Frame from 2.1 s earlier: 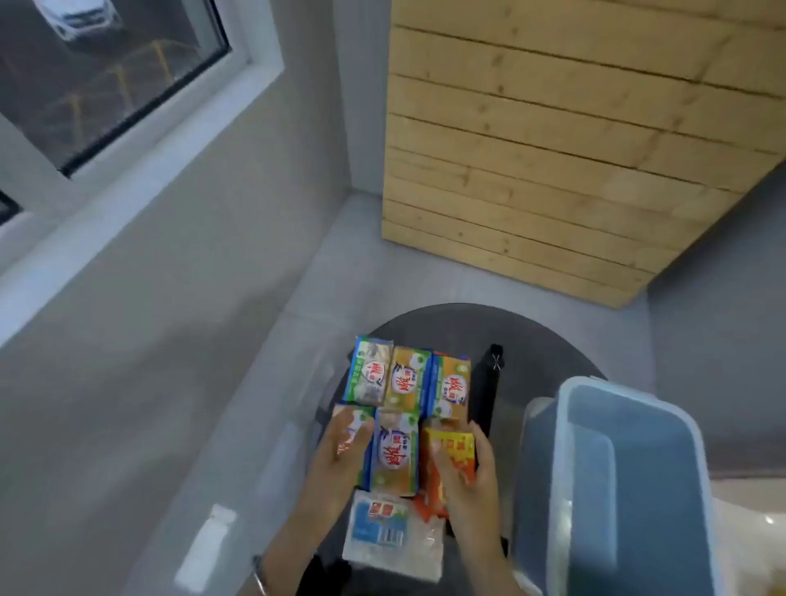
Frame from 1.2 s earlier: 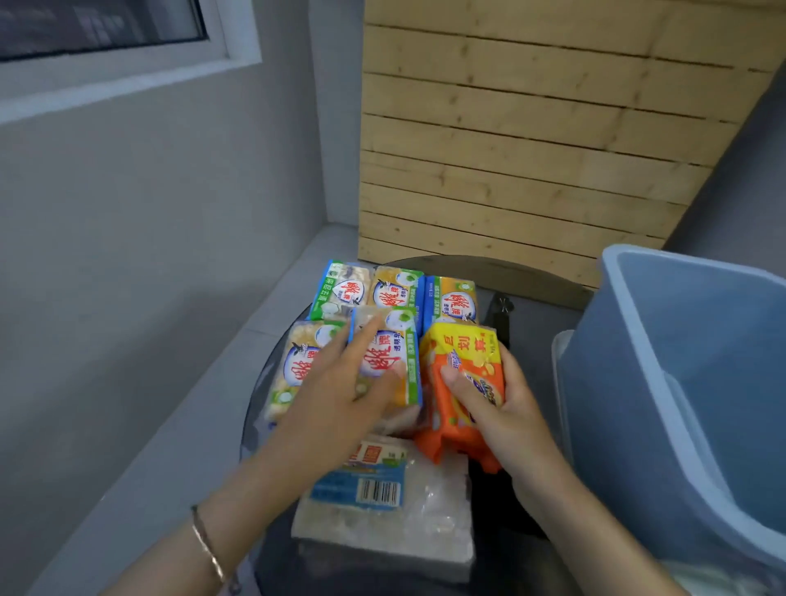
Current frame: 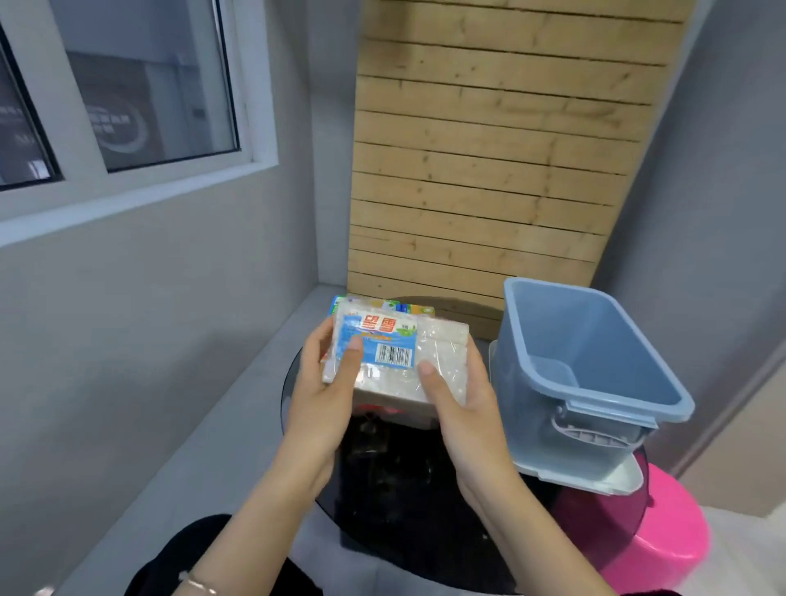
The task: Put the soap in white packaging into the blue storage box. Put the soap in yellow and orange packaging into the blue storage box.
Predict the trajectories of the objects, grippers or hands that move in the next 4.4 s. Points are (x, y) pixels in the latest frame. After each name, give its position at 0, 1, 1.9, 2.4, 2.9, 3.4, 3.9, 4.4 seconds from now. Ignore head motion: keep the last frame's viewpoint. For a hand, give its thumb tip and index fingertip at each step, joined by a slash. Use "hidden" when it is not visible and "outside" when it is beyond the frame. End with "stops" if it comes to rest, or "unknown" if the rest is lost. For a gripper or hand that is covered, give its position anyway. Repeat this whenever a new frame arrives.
white soap pack with blue label: (399, 360) (578, 306) (543, 358) (539, 344) (537, 352) (547, 339) stops
left hand: (359, 336)/(352, 317) (525, 268)/(506, 267) (520, 300)/(516, 289) (520, 299)/(519, 288) (518, 303)/(519, 291) (502, 292)/(492, 293) (403, 339)/(413, 334) (432, 363)/(426, 352)
right hand: (420, 363)/(434, 322) (575, 295)/(571, 306) (528, 341)/(527, 375) (511, 358)/(546, 377) (534, 368)/(506, 335) (531, 318)/(519, 290) (434, 334)/(446, 340) (438, 358)/(431, 359)

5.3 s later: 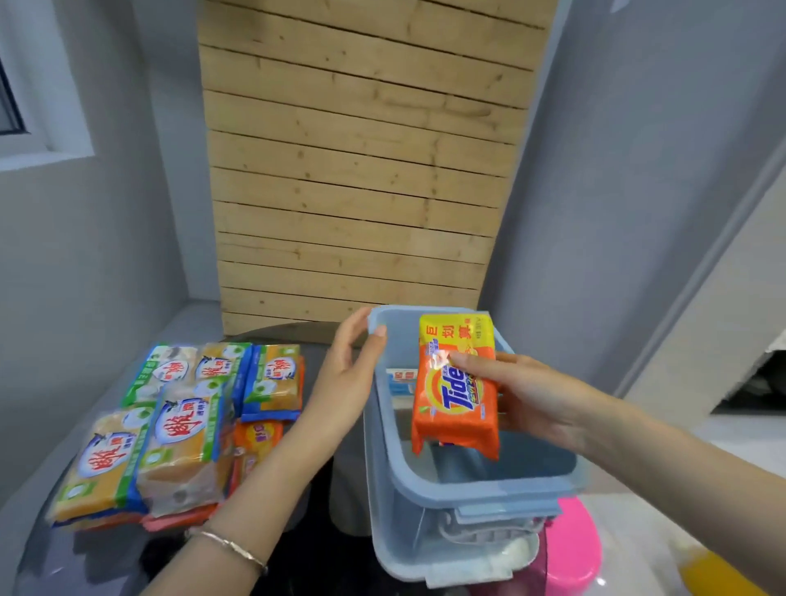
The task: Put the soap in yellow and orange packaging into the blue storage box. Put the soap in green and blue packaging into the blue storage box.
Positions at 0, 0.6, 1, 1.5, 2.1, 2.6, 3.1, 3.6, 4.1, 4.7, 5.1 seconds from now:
yellow and orange Tide soap: (457, 382) (423, 456) (422, 469) (422, 455) stops
thick yellow soap pack with green and blue wrapper: (184, 442) (184, 442) (184, 442) (184, 442) (185, 444) (187, 414) (361, 303) (489, 385) (489, 429) (472, 456) (473, 449)
left hand: (385, 328)/(382, 302) (391, 362)/(388, 346) (387, 362)/(382, 343) (369, 357)/(343, 335) (144, 395)/(149, 382) (162, 405)/(168, 375) (356, 293)/(316, 276) (494, 355)/(480, 353) (493, 385)/(486, 394) (460, 423)/(448, 434) (465, 412)/(460, 406)
right hand: (450, 362)/(439, 372) (408, 438)/(404, 457) (408, 462)/(410, 478) (433, 398)/(434, 412) (228, 389)/(238, 394) (201, 402)/(188, 410) (394, 265)/(359, 297) (509, 347)/(495, 341) (493, 372)/(490, 384) (478, 385)/(475, 392) (480, 389)/(475, 389)

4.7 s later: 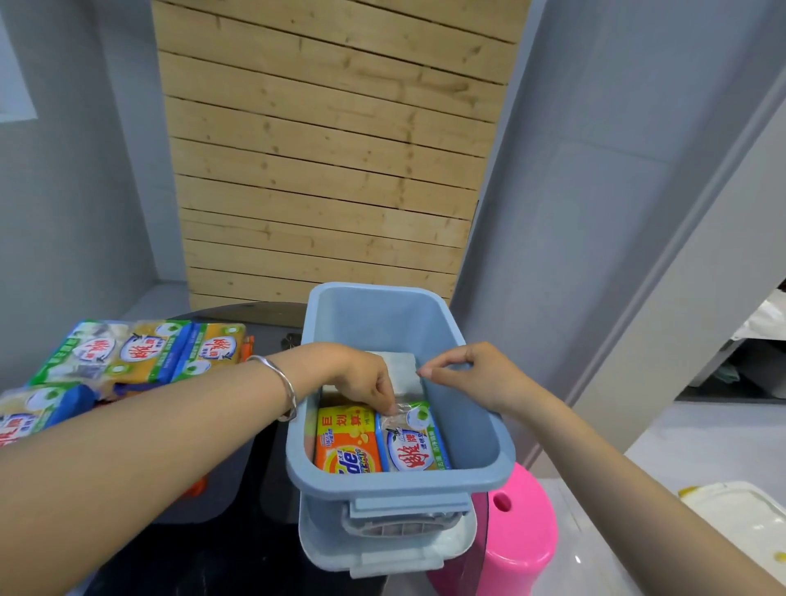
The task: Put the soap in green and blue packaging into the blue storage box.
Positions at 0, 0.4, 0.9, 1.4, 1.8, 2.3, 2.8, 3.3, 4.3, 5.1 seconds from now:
pale soap in green and blue wrapper: (85, 353) (85, 353) (85, 353) (85, 353) (82, 350) (54, 305) (266, 294) (391, 344) (376, 389) (364, 395)
left hand: (401, 407)/(391, 418) (405, 395)/(406, 389) (224, 311)/(237, 286) (34, 349)/(42, 366) (70, 354)/(64, 374) (30, 308)/(40, 314) (248, 287)/(262, 269) (388, 347)/(392, 322) (359, 397)/(360, 375) (343, 370)/(342, 387)
right hand: (419, 367)/(417, 374) (420, 370)/(415, 370) (339, 343)/(346, 316) (100, 363)/(134, 336) (59, 395)/(107, 351) (44, 345)/(88, 319) (292, 275)/(300, 236) (403, 352)/(409, 333) (400, 387)/(391, 369) (402, 397)/(375, 381)

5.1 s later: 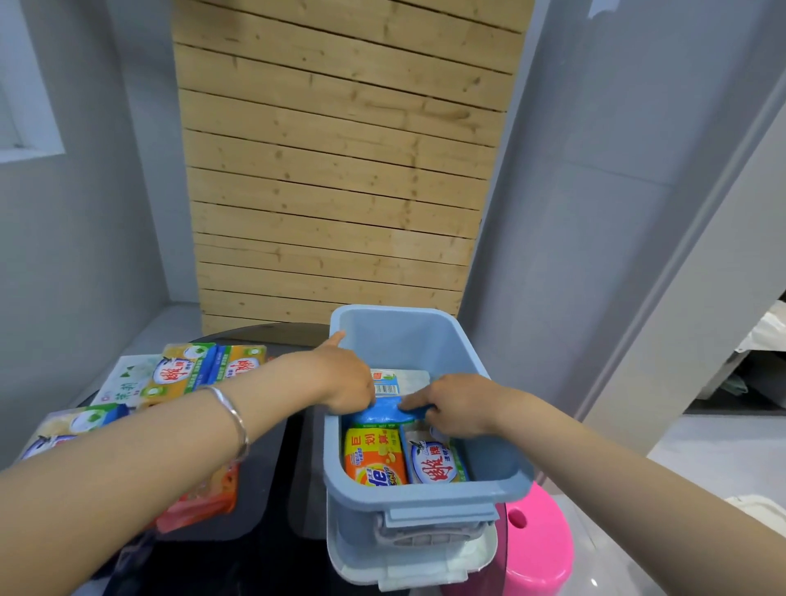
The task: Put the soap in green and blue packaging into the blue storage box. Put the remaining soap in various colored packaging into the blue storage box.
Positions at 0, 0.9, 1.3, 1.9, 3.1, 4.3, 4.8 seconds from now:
pale soap in green and blue wrapper: (386, 412) (376, 408) (374, 403) (373, 408) (360, 418) stops
yellow soap in green and blue wrapper: (68, 434) (68, 434) (68, 434) (68, 434) (60, 461) (89, 421) (157, 374)
yellow soap in green and blue wrapper: (238, 364) (238, 364) (238, 364) (238, 364) (238, 364) (223, 377) (233, 253)
left hand: (366, 388)/(363, 404) (358, 367)/(341, 326) (356, 372)/(336, 323) (355, 372)/(338, 324) (88, 444)/(60, 411) (112, 416)/(73, 381) (162, 355)/(171, 351)
right hand: (423, 413)/(395, 398) (379, 418)/(380, 400) (375, 416)/(381, 403) (376, 419)/(371, 402) (149, 399)/(172, 387) (224, 372)/(248, 362) (241, 260)/(250, 251)

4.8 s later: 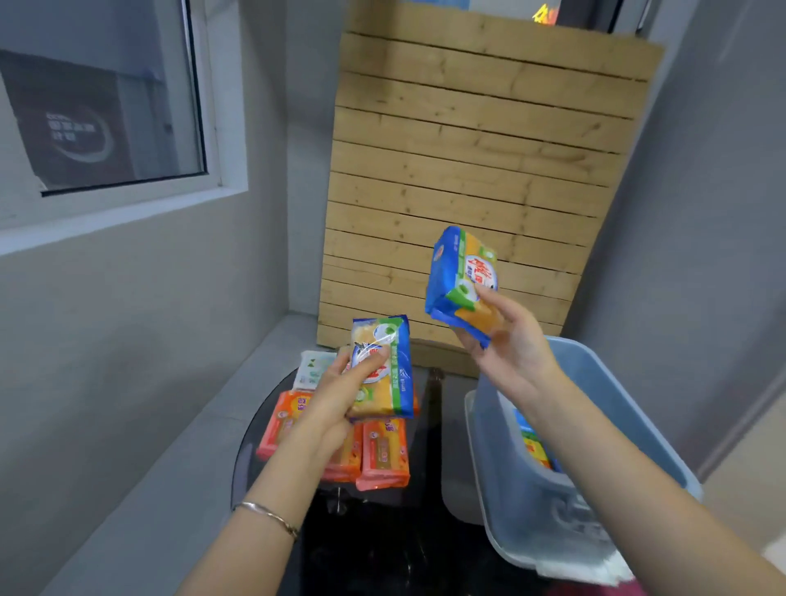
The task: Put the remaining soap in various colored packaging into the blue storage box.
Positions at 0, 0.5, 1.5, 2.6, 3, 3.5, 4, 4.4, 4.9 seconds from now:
yellow soap in green and blue wrapper: (381, 366) (457, 376) (583, 394) (591, 447) stops
yellow soap in green and blue wrapper: (463, 284) (564, 411) (542, 448) stops
yellow soap in green and blue wrapper: (356, 374) (356, 374) (356, 374) (356, 374) (356, 374) (356, 371) (352, 361) (400, 313) (549, 372)
soap in orange wrapper: (405, 388) (405, 388) (405, 388) (405, 388) (405, 388) (389, 382) (395, 363) (460, 296) (642, 378)
left hand: (389, 353)/(382, 351) (465, 357)/(445, 353) (590, 359)/(552, 352) (489, 354)/(482, 342) (366, 357)/(337, 361) (370, 373)/(344, 362) (352, 355)/(337, 349) (400, 313)/(395, 315) (561, 353)/(536, 336)
right hand: (471, 289)/(461, 282) (558, 381)/(563, 369) (630, 362)/(616, 364) (563, 349)/(568, 332) (403, 349)/(421, 356) (384, 372)/(391, 382) (398, 356)/(414, 352) (462, 298)/(492, 298) (630, 356)/(654, 328)

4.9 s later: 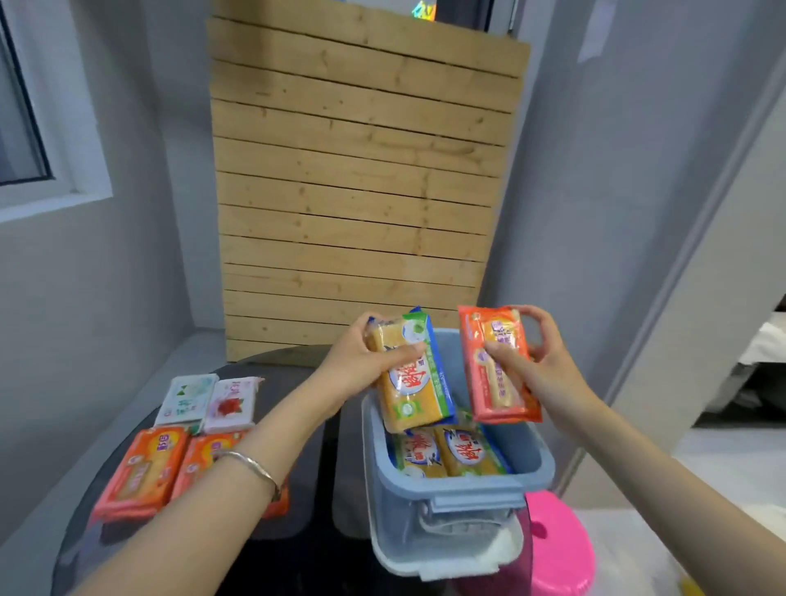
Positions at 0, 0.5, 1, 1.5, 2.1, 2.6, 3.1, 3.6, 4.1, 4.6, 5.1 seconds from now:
yellow soap in green and blue wrapper: (410, 371) (428, 426) (421, 438) stops
soap in orange wrapper: (499, 364) (492, 422) (483, 439) stops
soap in orange wrapper: (144, 471) (144, 471) (144, 471) (144, 471) (154, 469) (159, 463) (259, 357) (340, 347) (346, 346) (343, 349) (338, 348)
soap in orange wrapper: (278, 499) (278, 499) (278, 499) (278, 499) (268, 475) (270, 471) (363, 338) (423, 354) (400, 381) (400, 383) (416, 396)
left hand: (422, 349)/(401, 334) (448, 409)/(424, 392) (434, 420)/(412, 423) (341, 382)/(339, 360) (171, 462)/(145, 480) (160, 462)/(124, 441) (260, 352)/(258, 349) (346, 340)/(336, 339) stops
right hand: (486, 343)/(507, 312) (484, 389)/(496, 381) (463, 409)/(458, 397) (387, 361)/(382, 343) (237, 457)/(286, 459) (256, 467)/(291, 436) (357, 334)/(385, 307) (424, 355)/(426, 344) (406, 377)/(403, 376) stops

